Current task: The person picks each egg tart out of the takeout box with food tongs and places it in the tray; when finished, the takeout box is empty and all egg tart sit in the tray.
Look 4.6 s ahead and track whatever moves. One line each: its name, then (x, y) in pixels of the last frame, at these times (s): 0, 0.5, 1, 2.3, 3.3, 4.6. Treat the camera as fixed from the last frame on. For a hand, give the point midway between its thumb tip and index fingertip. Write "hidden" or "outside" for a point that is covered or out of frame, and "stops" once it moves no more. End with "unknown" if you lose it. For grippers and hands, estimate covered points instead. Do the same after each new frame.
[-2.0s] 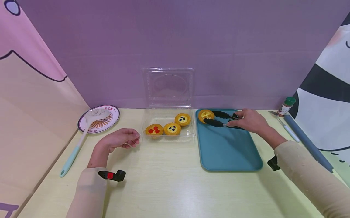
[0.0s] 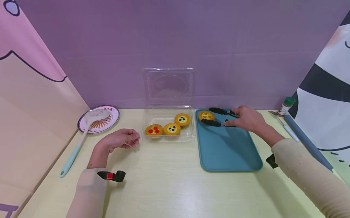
black-tipped food tongs: (223, 119) (224, 116) (219, 113) (181, 122) (179, 120) (173, 123)
right hand: (222, 117) (223, 115) (220, 111) (179, 119) (175, 118) (170, 120)

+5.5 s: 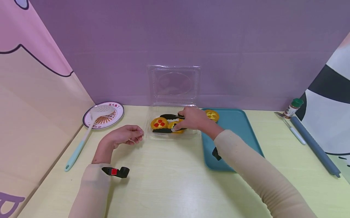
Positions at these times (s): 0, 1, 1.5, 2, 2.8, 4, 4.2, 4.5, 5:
black-tipped food tongs: (175, 124) (173, 121) (174, 118) (182, 118) (211, 115) (237, 115) (239, 115) (241, 115) (244, 115)
egg tart with red fruit: (159, 124) (158, 120) (159, 118) (165, 116) (191, 111) (218, 109) (221, 109) (222, 109) (227, 110)
right hand: (171, 121) (170, 118) (172, 115) (180, 115) (210, 114) (235, 113) (238, 113) (240, 113) (243, 114)

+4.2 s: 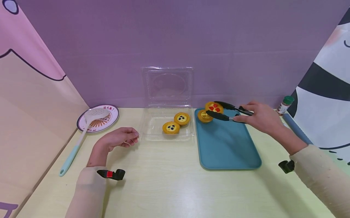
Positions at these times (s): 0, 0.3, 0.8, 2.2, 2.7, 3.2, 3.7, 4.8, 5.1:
black-tipped food tongs: (232, 114) (234, 113) (237, 114) (240, 119) stops
egg tart with red fruit: (214, 108) (216, 108) (220, 109) (225, 115) stops
right hand: (231, 112) (233, 112) (236, 113) (237, 118) stops

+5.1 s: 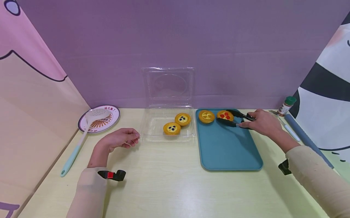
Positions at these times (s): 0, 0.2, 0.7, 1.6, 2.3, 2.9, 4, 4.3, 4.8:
black-tipped food tongs: (240, 120) (240, 119) (240, 116) (208, 117) (196, 121) (193, 122) (184, 124) (183, 124) (185, 121)
egg tart with blueberries: (172, 128) (172, 128) (172, 128) (172, 128) (172, 128) (172, 128) (169, 127) (167, 125) (169, 122)
right hand: (237, 119) (238, 118) (239, 115) (206, 117) (193, 118) (189, 118) (180, 122) (180, 122) (183, 120)

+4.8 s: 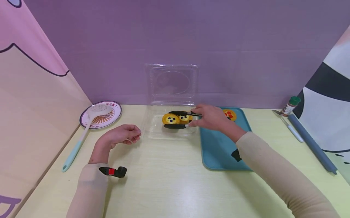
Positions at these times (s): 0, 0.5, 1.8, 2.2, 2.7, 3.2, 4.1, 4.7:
black-tipped food tongs: (187, 120) (193, 116) (214, 117) (221, 118) (227, 121) (233, 126) (233, 134) (231, 136)
egg tart with blueberries: (171, 120) (176, 114) (194, 112) (202, 112) (207, 115) (214, 120) (215, 129) (214, 131)
right hand: (185, 118) (191, 114) (213, 116) (221, 117) (227, 121) (232, 125) (231, 133) (229, 135)

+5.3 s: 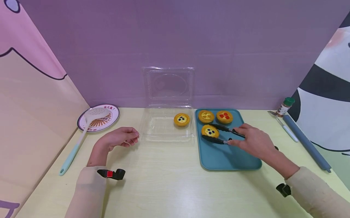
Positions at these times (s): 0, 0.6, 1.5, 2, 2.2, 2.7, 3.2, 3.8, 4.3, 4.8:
black-tipped food tongs: (227, 136) (226, 136) (226, 136) (226, 135) (226, 133) (224, 127) (204, 123) (192, 119) (189, 121) (186, 120)
right hand: (225, 135) (225, 136) (224, 135) (224, 135) (225, 133) (223, 126) (202, 120) (188, 120) (183, 119) (181, 118)

